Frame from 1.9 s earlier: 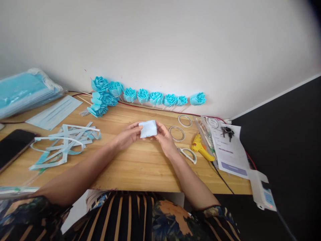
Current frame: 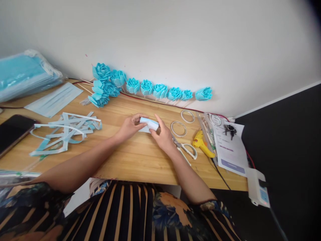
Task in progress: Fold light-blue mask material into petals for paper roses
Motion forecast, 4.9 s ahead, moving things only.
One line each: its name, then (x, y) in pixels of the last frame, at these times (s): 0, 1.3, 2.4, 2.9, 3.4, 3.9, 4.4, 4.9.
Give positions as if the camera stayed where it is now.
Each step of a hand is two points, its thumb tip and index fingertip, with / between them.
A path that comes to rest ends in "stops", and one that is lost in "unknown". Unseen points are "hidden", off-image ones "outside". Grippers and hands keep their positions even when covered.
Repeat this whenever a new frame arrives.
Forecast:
left hand: (148, 124)/(148, 118) (149, 123)/(147, 122) (148, 118)/(147, 118) (142, 112)/(146, 113) (150, 125)/(150, 122) (146, 125)/(146, 124) (150, 127)/(148, 123) (152, 130)/(147, 130)
right hand: (151, 130)/(153, 113) (151, 128)/(154, 115) (156, 126)/(154, 126) (157, 126)/(156, 129) (155, 125)/(153, 124) (156, 128)/(153, 129) (159, 125)/(153, 118) (154, 126)/(154, 128)

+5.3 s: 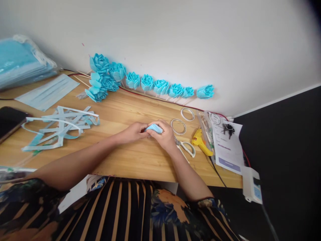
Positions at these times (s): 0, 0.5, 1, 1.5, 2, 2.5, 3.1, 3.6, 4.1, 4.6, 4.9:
light-blue folded piece of mask fabric: (154, 129) (154, 124) (151, 121) (150, 124) (146, 126) (148, 125) (147, 125) (147, 127) (150, 123) (154, 120) (148, 124)
left hand: (152, 134)/(149, 135) (152, 128)/(146, 131) (151, 120)/(146, 126) (144, 113)/(144, 116) (141, 112)/(143, 113) (144, 112)/(148, 112) (150, 123)/(150, 122) (153, 126)/(150, 125) (145, 112)/(149, 113) (143, 110)/(153, 113) (141, 108)/(147, 111)
right hand: (147, 129)/(149, 127) (157, 122)/(154, 125) (164, 118)/(157, 119) (151, 127)/(151, 118) (147, 131)/(146, 116) (148, 130)/(156, 109) (147, 131)/(160, 108) (147, 130)/(152, 110) (150, 127)/(151, 115) (154, 124)/(156, 113) (149, 129)/(148, 118)

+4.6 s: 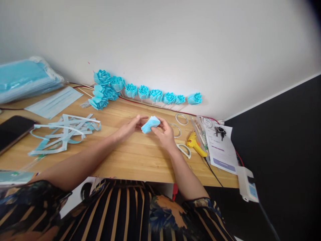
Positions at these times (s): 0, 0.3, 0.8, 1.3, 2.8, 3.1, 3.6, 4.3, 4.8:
left hand: (140, 115)/(149, 118) (138, 113)/(144, 116) (143, 122)/(153, 121) (146, 124)/(149, 119) (146, 128)/(146, 129) (145, 128)/(145, 131) (148, 130)/(148, 127) (148, 127)/(145, 127) (150, 131)/(145, 131)
right hand: (151, 128)/(152, 118) (147, 133)/(145, 123) (148, 131)/(150, 125) (154, 126)/(149, 118) (154, 127)/(151, 127) (156, 122)/(149, 124) (149, 128)/(149, 127) (152, 126)/(150, 124) (151, 126)/(150, 125)

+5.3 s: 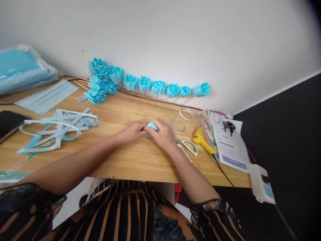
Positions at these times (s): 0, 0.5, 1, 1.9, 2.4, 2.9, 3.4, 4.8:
left hand: (151, 133)/(148, 135) (151, 132)/(148, 136) (153, 122)/(149, 130) (153, 128)/(150, 129) stops
right hand: (146, 127)/(148, 128) (150, 123)/(152, 130) (166, 115)/(153, 119) (149, 124)/(151, 123) (153, 120)/(151, 124) (151, 122)/(151, 126) (151, 122)/(152, 127) (161, 118)/(150, 117)

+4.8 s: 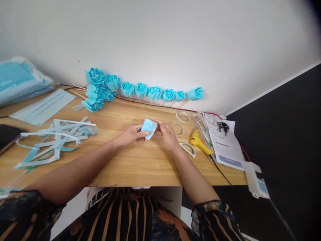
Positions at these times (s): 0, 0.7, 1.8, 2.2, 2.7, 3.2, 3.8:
light-blue folded piece of mask fabric: (149, 129) (147, 128) (144, 123) (146, 129) (146, 131) (146, 131) (147, 127)
left hand: (152, 133)/(147, 136) (139, 116)/(146, 115) (146, 125)/(146, 120) (148, 129)/(149, 120) (146, 131)/(148, 118) (145, 133)/(148, 118) (147, 127)/(146, 116)
right hand: (158, 123)/(148, 123) (145, 131)/(146, 130) (151, 124)/(150, 121) (150, 129)/(148, 121) (149, 131)/(146, 120) (147, 133)/(145, 120) (149, 128)/(150, 118)

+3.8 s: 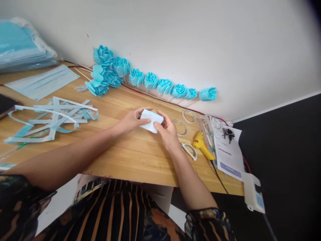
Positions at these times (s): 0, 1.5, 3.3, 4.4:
left hand: (152, 121)/(152, 109) (151, 115)/(149, 114) (148, 118)/(152, 113) (151, 113)/(148, 98)
right hand: (154, 122)/(156, 111) (155, 122)/(153, 114) (132, 175)/(111, 161) (157, 123)/(154, 112)

